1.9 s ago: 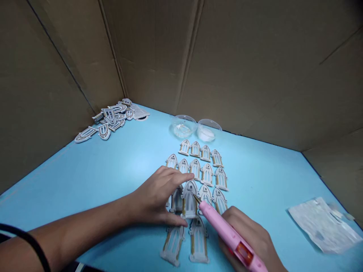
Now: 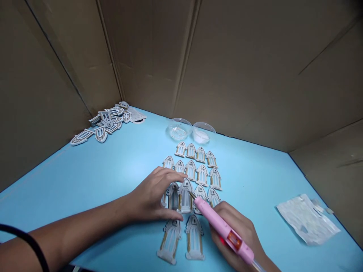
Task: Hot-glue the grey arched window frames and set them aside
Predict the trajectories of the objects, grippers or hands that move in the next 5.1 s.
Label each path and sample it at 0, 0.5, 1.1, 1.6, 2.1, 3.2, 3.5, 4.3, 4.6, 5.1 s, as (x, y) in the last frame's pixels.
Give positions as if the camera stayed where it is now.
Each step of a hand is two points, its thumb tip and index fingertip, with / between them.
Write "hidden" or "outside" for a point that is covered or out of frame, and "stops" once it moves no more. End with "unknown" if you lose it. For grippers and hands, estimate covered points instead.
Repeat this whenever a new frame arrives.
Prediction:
pink hot glue gun: (223, 230) (230, 226) (230, 221) (221, 229) (219, 230) (222, 226) (244, 193) (274, 183) (285, 184) (292, 184)
grey arched window frame: (185, 196) (186, 197) (184, 193) (186, 197) (187, 199) (187, 199) (185, 197) (220, 242) (241, 247) (240, 247)
left hand: (185, 221)/(185, 183) (184, 220)/(185, 180) (181, 218)/(181, 176) (186, 228)/(182, 192) (186, 228)/(181, 194) (186, 229)/(181, 194) (184, 226)/(182, 189) outside/(231, 224) outside/(249, 223) (226, 180)/(217, 160)
right hand: (211, 223)/(212, 230) (213, 219)/(218, 233) (214, 213)/(216, 225) (211, 222)/(218, 235) (212, 220)/(219, 236) (212, 225)/(215, 233) (229, 186)/(225, 196) (258, 178)/(253, 182) (269, 178)/(264, 182) (272, 177)/(269, 180)

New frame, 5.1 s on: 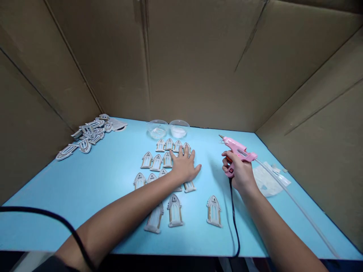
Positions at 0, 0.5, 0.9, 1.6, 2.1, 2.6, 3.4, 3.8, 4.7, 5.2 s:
pink hot glue gun: (238, 153) (235, 153) (233, 155) (229, 156) (225, 157) (224, 159) (223, 160) (205, 191) (201, 193) (201, 193)
grey arched window frame: (214, 211) (214, 211) (214, 211) (215, 213) (177, 202) (179, 203) (174, 190) (170, 179) stops
grey arched window frame: (189, 185) (164, 184) (165, 178) (165, 178) (165, 178) (165, 178) hidden hidden hidden hidden
grey arched window frame: (161, 145) (147, 144) stops
grey arched window frame: (169, 144) (156, 142) stops
grey arched window frame: (178, 146) (164, 144) stops
grey arched window frame: (188, 147) (173, 147) stops
grey arched window frame: (147, 160) (130, 155) stops
grey arched window frame: (157, 162) (138, 160) stops
grey arched window frame: (167, 160) (150, 157) stops
grey arched window frame: (140, 181) (113, 182) stops
grey arched window frame: (151, 178) (126, 178) (124, 181) stops
grey arched window frame: (163, 173) (138, 172) stops
left hand: (202, 164)/(194, 150) (184, 166)/(182, 151) (178, 219)/(185, 193) (217, 234)/(224, 204) (175, 224)/(185, 182) (176, 222)/(177, 195) (173, 212)/(177, 179) (172, 197)/(169, 165) (176, 202)/(173, 170) (175, 200)/(172, 169)
right hand: (225, 151)/(226, 154) (223, 153)/(224, 156) (220, 154)/(222, 157) (217, 154)/(218, 158) (213, 156)/(214, 161) (211, 158)/(212, 162) (210, 163)/(211, 167) (198, 191)/(200, 198) (199, 192)/(204, 199) (199, 192)/(204, 200)

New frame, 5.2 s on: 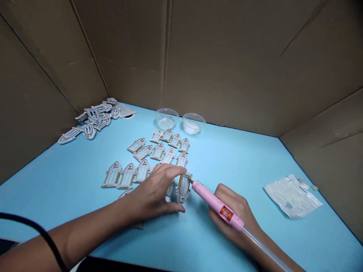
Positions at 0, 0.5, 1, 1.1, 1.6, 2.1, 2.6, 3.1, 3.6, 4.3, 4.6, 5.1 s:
pink hot glue gun: (217, 206) (226, 184) (241, 169) (241, 170) (245, 170) (247, 169) (250, 169) (243, 170) (224, 196) (215, 211) stops
grey arched window frame: (183, 187) (183, 186) (183, 215) (183, 215) (184, 211) (186, 201) (237, 150) stops
grey arched window frame: hidden hidden hidden hidden hidden hidden hidden (168, 187) (176, 180) (182, 187) stops
left hand: (186, 210)/(187, 173) (186, 208)/(183, 170) (183, 250)/(198, 201) (187, 248)/(197, 200) (174, 211)/(190, 207) (179, 222)/(185, 190) (184, 206)/(185, 182) (162, 200)/(177, 181) (169, 194)/(185, 162) (179, 203)/(191, 170) stops
right hand: (214, 203)/(222, 215) (214, 186)/(215, 193) (228, 166)/(225, 174) (227, 167)/(225, 174) (229, 166)/(227, 172) (231, 166)/(230, 172) (234, 164)/(231, 171) (228, 167)/(225, 173) (209, 199)/(217, 206) (208, 205)/(216, 216) stops

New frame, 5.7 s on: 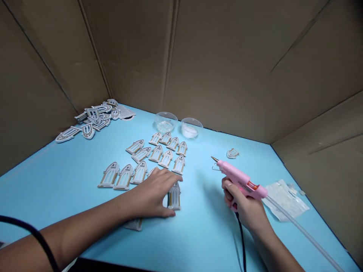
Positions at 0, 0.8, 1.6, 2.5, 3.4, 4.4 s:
pink hot glue gun: (240, 181) (238, 180) (233, 183) (210, 211) (210, 210) (238, 180)
grey arched window frame: (174, 196) (173, 195) (169, 194) (178, 196) (178, 194) (198, 197)
left hand: (173, 215)/(182, 184) (167, 205)/(180, 183) (168, 214)/(184, 175) (176, 225)/(188, 169) (175, 223)/(187, 167) (174, 211)/(182, 198)
right hand: (222, 181)/(224, 191) (221, 182)/(224, 192) (218, 184)/(220, 193) (203, 208)/(214, 218) (204, 211)/(213, 217) (223, 184)/(227, 191)

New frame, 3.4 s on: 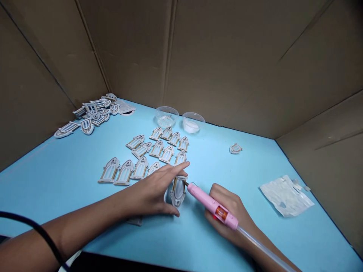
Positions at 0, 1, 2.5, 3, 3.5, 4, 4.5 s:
pink hot glue gun: (212, 206) (241, 175) (214, 208) (216, 208) (228, 191) (233, 181) (231, 181)
grey arched window frame: (179, 190) (199, 193) (223, 177) stops
grey arched window frame: (180, 158) (180, 158) (181, 188) (182, 188) (179, 186) (172, 197) (179, 194)
left hand: (176, 219)/(189, 163) (175, 207)/(183, 194) (176, 205)/(189, 162) (177, 205)/(189, 162) (176, 203)/(185, 163) (169, 187)/(175, 181) (167, 195)/(178, 188)
right hand: (206, 207)/(215, 214) (225, 180)/(229, 187) (209, 206)/(219, 215) (211, 207)/(221, 214) (217, 192)/(218, 196) (218, 183)/(226, 193) (219, 182)/(229, 194)

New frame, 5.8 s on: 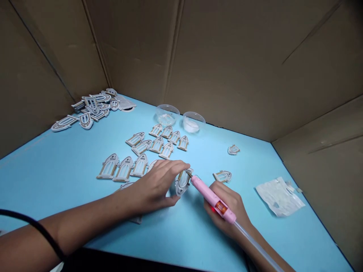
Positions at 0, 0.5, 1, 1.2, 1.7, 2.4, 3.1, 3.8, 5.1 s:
pink hot glue gun: (213, 199) (213, 199) (212, 200) (214, 198) (228, 186) (233, 183) (230, 183) (222, 181) (212, 197)
grey arched window frame: (183, 181) (182, 181) (183, 182) (183, 180) (179, 197) (210, 161) (222, 145) stops
grey arched window frame: (167, 150) (167, 150) (167, 150) (167, 150) (167, 150) (167, 150) (171, 179) (170, 180) (179, 186)
left hand: (176, 191)/(190, 168) (176, 191)/(189, 170) (178, 192)/(189, 171) (176, 191)/(187, 168) (179, 218)/(188, 188) (173, 189)/(181, 169) (167, 191)/(175, 168) (165, 190)/(175, 175) (172, 198)/(187, 157)
right hand: (206, 197)/(213, 207) (206, 197)/(216, 207) (207, 197)/(216, 208) (207, 196)/(215, 206) (217, 183)/(218, 190) (220, 182)/(225, 191) (217, 183)/(222, 191) (213, 185)/(221, 194) (206, 200)/(212, 207)

